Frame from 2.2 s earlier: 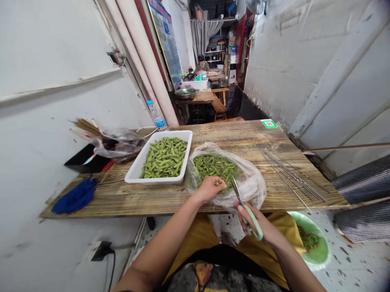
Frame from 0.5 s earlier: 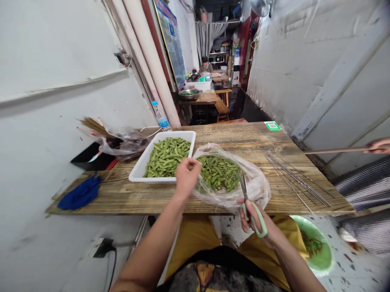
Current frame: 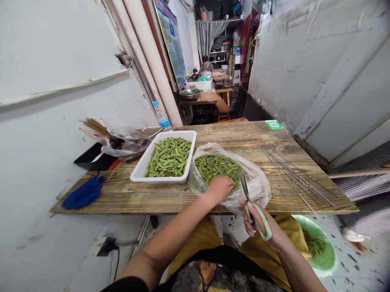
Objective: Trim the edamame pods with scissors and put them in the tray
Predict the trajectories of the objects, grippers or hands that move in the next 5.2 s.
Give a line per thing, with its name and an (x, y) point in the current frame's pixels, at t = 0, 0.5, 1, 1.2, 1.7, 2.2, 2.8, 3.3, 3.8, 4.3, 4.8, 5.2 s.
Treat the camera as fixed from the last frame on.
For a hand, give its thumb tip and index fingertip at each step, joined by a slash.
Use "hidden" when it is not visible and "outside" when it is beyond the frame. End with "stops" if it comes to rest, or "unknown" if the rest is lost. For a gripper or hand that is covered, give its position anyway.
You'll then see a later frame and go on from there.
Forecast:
green edamame pod: hidden hidden (231, 183) (232, 186) (223, 182) (232, 188) hidden hidden hidden hidden hidden hidden
left hand: (231, 187)/(233, 187) (229, 187)/(229, 187) (232, 183)/(233, 184) (233, 186)/(233, 189) (230, 176)/(225, 178) (235, 184)/(230, 185) (221, 169)/(216, 169) (224, 165)/(226, 166) (227, 185)/(230, 185) (233, 187)/(232, 186) (236, 187)/(231, 186) (238, 184)/(229, 184)
right hand: (247, 203)/(241, 205) (243, 207)/(241, 212) (243, 209)/(240, 210) (239, 210)/(236, 208) (242, 206)/(237, 207) (242, 205)/(242, 219) (248, 204)/(244, 207) (250, 208)/(246, 210) (248, 211)/(244, 211) (242, 212)/(239, 210) stops

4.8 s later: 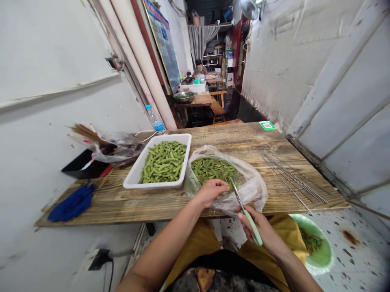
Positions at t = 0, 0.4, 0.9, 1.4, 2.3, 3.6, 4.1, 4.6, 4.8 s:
green edamame pod: (227, 188) (229, 190) (216, 186) hidden hidden hidden hidden hidden hidden
left hand: (233, 189)/(228, 188) (234, 187)/(226, 186) (223, 182)/(218, 182) (226, 188)/(227, 188) (234, 186)/(228, 187) (195, 167)/(196, 171) (210, 179)/(213, 181) (220, 186)/(221, 185) (224, 188)/(224, 189)

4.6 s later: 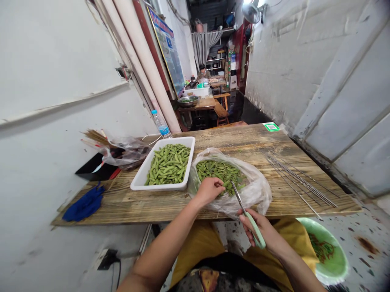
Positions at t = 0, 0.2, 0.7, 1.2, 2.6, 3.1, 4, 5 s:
left hand: (223, 188)/(224, 188) (227, 190)/(228, 191) (230, 193)/(229, 193) (230, 184)/(221, 186) (215, 189)/(214, 189) (221, 193)/(226, 190) (227, 186)/(228, 188) (231, 184)/(228, 188)

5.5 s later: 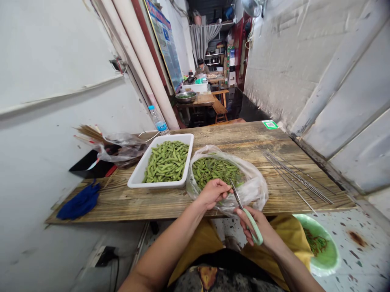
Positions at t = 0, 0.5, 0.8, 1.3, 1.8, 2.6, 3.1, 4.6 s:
scissors with mint green handles: (244, 211) (250, 221) (250, 221) (249, 217) (245, 213) (245, 213) (246, 213) (249, 212)
green edamame pod: hidden hidden hidden (223, 189) (228, 191) (229, 196) (223, 187) (175, 159)
left hand: (233, 185)/(226, 186) (226, 191)/(228, 190) (227, 190)/(226, 190) (229, 184)/(226, 186) (233, 190)/(230, 191) (234, 195)/(231, 194) (229, 187)/(224, 186) (182, 158)/(183, 154)
right hand: (236, 210)/(236, 215) (247, 214)/(241, 221) (247, 216)/(242, 222) (244, 218)/(240, 218) (239, 212)/(237, 217) (240, 209)/(239, 219) (240, 211)/(238, 214) (244, 212)/(240, 212)

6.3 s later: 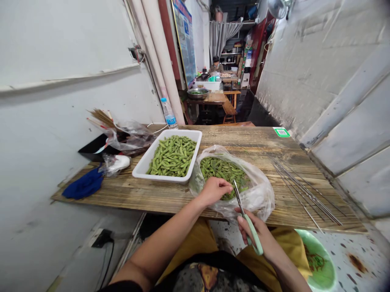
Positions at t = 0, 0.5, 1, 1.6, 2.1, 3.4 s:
green edamame pod: (231, 189) (219, 177) (221, 181) (221, 177) (221, 180) (222, 175)
left hand: (232, 187)/(233, 191) (223, 176)/(220, 175) (222, 181)/(223, 182) (222, 179)/(225, 178) (225, 179)/(224, 180) (223, 174)/(226, 173)

